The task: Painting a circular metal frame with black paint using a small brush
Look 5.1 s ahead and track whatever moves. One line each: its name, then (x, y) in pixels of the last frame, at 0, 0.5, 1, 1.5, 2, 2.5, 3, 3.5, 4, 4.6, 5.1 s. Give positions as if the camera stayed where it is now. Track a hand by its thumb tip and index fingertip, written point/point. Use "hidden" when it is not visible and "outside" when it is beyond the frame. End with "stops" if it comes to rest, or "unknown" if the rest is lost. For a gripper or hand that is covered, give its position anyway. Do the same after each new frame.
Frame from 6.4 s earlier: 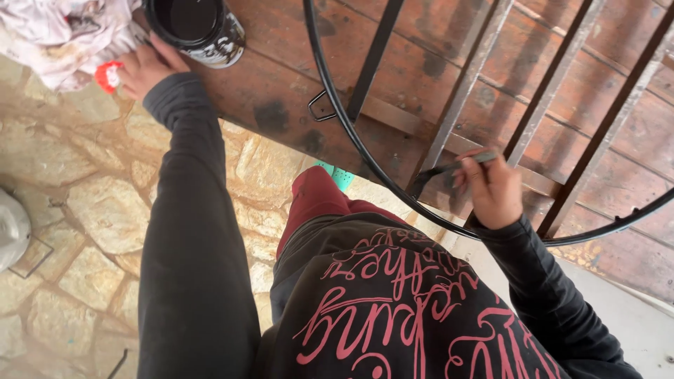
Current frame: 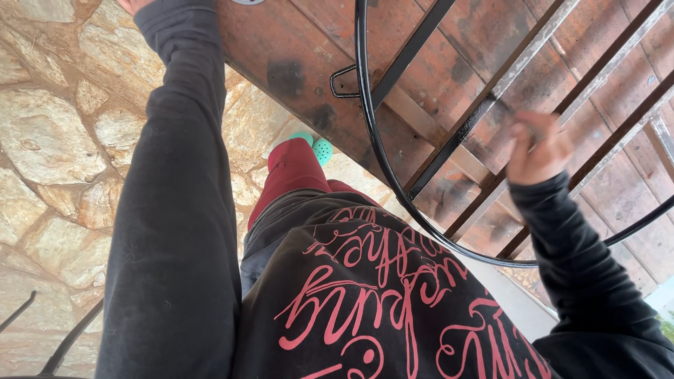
small paintbrush with gray handle: (516, 119) (526, 97) (493, 177) outside outside outside outside outside outside (549, 149) (558, 99)
right hand: (525, 124)/(522, 118) (546, 95)/(538, 95) (512, 178)/(497, 173) outside outside outside outside outside outside (577, 145)/(562, 145) (572, 90)/(567, 98)

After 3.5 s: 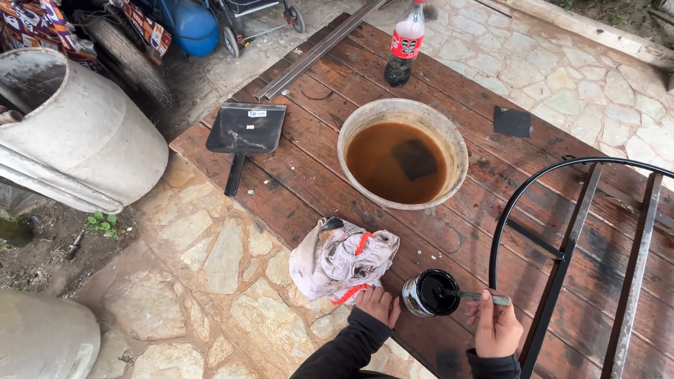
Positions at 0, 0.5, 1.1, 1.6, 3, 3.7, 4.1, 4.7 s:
small paintbrush with gray handle: (477, 297) (530, 313) outside outside (668, 376) (670, 354) (661, 377) (632, 325)
left hand: (398, 297)/(387, 304) (398, 291)/(388, 300) (389, 285)/(383, 293) (375, 303)/(371, 294) (379, 289)/(376, 293) (382, 283)/(377, 291) (386, 281)/(380, 290) (396, 287)/(390, 298)
right hand: (488, 293)/(482, 296) (548, 319)/(545, 318) outside outside (673, 376)/(673, 378) (672, 354)/(671, 353) (667, 368)/(666, 373) (648, 322)/(647, 325)

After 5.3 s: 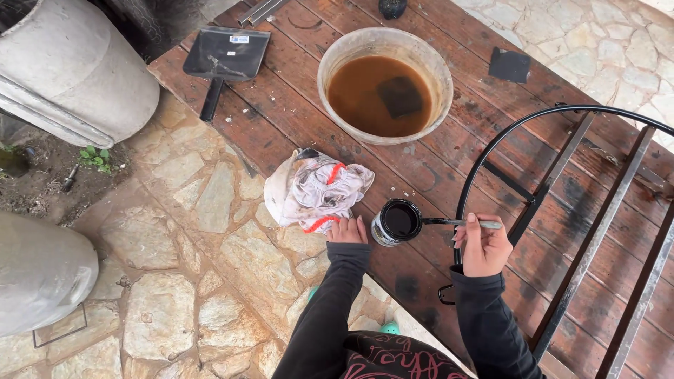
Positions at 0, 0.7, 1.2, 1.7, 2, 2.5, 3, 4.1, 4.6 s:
small paintbrush with gray handle: (459, 222) (447, 221) (435, 219) (451, 221) (430, 224) (437, 223) (440, 220) (658, 341) (617, 298)
right hand: (473, 216)/(471, 220) (456, 211)/(454, 218) (440, 209)/(441, 215) (457, 211)/(458, 221) (433, 216)/(434, 221) (448, 214)/(446, 219) (452, 210)/(449, 217) outside (623, 287)/(621, 297)

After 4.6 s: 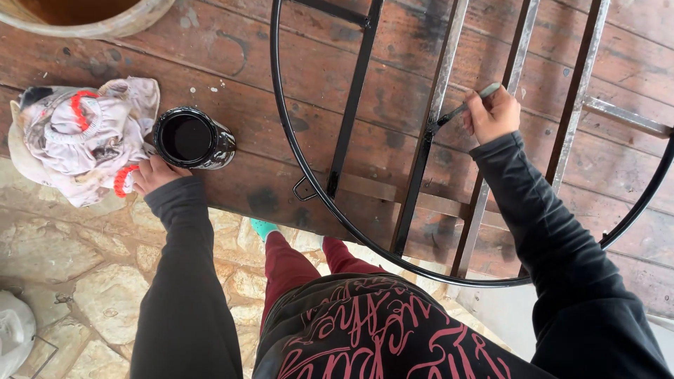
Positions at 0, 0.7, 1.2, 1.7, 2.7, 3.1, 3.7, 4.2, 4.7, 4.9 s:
small paintbrush with gray handle: (467, 105) (449, 142) (437, 187) (476, 53) (458, 115) (461, 88) (472, 53) (465, 109) (507, 2) (509, 17)
left hand: (164, 160)/(163, 167) (166, 164)/(164, 167) (159, 156)/(164, 165) (158, 153)/(162, 163) stops
right hand: (470, 90)/(470, 102) (452, 126)/(456, 133) (439, 177)/(441, 180) (482, 37)/(479, 48) (464, 95)/(460, 106) (464, 76)/(464, 83) (481, 34)/(475, 42) (473, 93)/(465, 102) outside (551, 2)/(539, 12)

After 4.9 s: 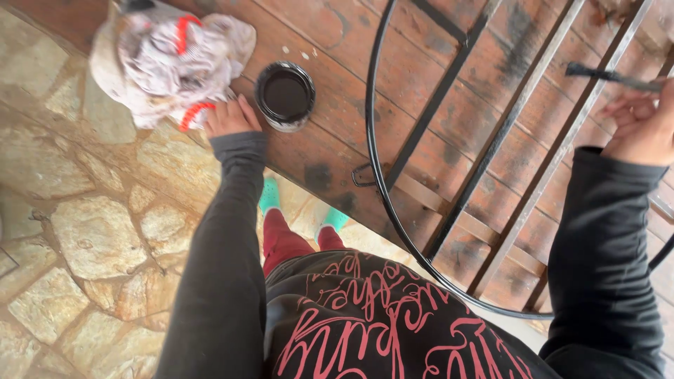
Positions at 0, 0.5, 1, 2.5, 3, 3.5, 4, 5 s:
small paintbrush with gray handle: (617, 79) (329, 99) (319, 90) (400, 125) (585, 129) (564, 88) (532, 147) (549, 76)
left hand: (240, 97)/(238, 112) (243, 103)/(241, 118) (245, 105)/(242, 120) (247, 105)/(243, 121) (245, 115)/(238, 117) (250, 116)/(240, 104) (247, 117)/(242, 105) (250, 112)/(243, 110)
right hand: (664, 78)/(646, 83) (339, 91)/(336, 94) (325, 77)/(325, 85) (434, 133)/(421, 128) (608, 118)/(595, 129) (586, 76)/(562, 100) (542, 130)/(535, 145) (582, 72)/(557, 81)

